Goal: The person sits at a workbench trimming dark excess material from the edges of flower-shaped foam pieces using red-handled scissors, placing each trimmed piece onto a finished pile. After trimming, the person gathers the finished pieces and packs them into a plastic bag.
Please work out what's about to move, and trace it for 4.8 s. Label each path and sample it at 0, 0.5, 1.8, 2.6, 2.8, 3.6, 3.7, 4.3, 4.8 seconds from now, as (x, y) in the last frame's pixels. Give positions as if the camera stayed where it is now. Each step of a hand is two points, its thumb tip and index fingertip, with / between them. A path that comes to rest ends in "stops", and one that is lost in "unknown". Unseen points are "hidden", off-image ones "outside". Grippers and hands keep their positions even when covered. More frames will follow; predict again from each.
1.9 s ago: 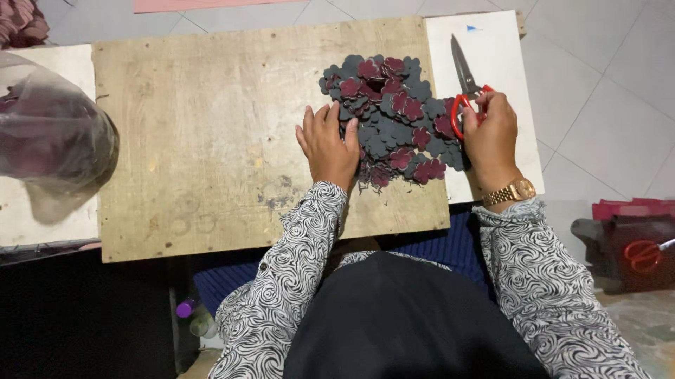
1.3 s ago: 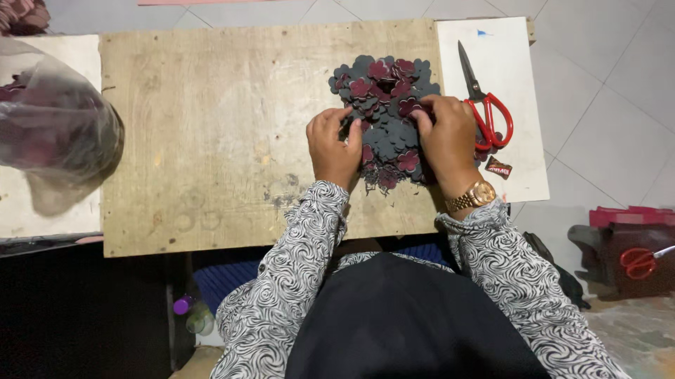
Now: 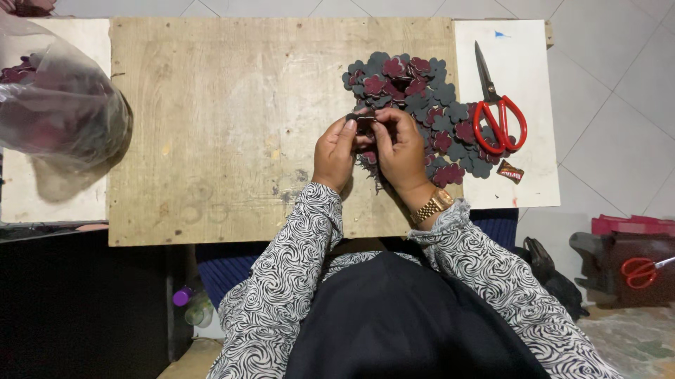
maroon foam flower piece: (364, 119) (367, 125) (364, 119) (302, 128) (291, 129) (282, 129) (278, 133) stops
maroon foam flower piece: hidden hidden hidden (384, 111) (343, 114) (286, 106) stops
dark gray foam flower piece: hidden hidden hidden (383, 132) (344, 131) (295, 121) (289, 120) stops
bunch of foam flower pieces: (401, 81) (401, 81) (401, 81) (401, 81) (401, 81) (401, 81) (401, 81) (393, 79) (425, 83)
left hand: (351, 120)/(365, 109) (351, 127)/(365, 123) (348, 124)/(351, 111) (305, 139)/(294, 115) (304, 134)/(290, 117) (311, 141)/(274, 109) (309, 144)/(273, 107) (317, 129)/(295, 106) (324, 120)/(314, 96)
right hand: (376, 123)/(381, 116) (370, 126)/(372, 117) (369, 134)/(366, 125) (387, 104)/(387, 103) (348, 100)/(347, 98) (304, 120)/(301, 104) (300, 122)/(297, 106) (373, 85)/(379, 67) (432, 73)/(424, 69)

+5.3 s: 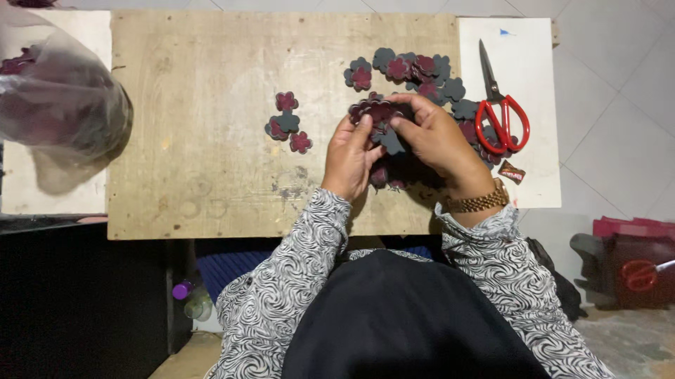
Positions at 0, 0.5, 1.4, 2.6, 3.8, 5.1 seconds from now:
bunch of foam flower pieces: (380, 116) (366, 117) (292, 134) hidden hidden hidden
small stack of maroon foam flowers: hidden hidden hidden (426, 128) (388, 105) (322, 86)
left hand: (367, 116)/(374, 106) (363, 121)/(354, 118) (280, 123)/(302, 122) (318, 133)/(301, 115) (293, 118)/(274, 98) (300, 111)/(298, 101)
right hand: (392, 119)/(386, 103) (381, 115)/(379, 103) (289, 162)/(299, 118) (423, 128)/(420, 117) (391, 109)/(385, 95) (322, 76)/(310, 71)

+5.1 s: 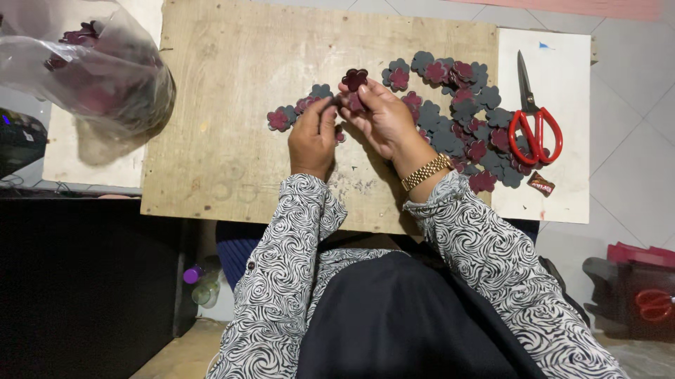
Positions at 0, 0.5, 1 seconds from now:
small stack of maroon foam flowers: (355, 86) (319, 102) (329, 99)
left hand: (332, 109)/(331, 99) (320, 108)/(304, 86) (344, 120)/(341, 98)
right hand: (358, 77)/(346, 71) (334, 110)/(324, 88) (357, 102)/(348, 75)

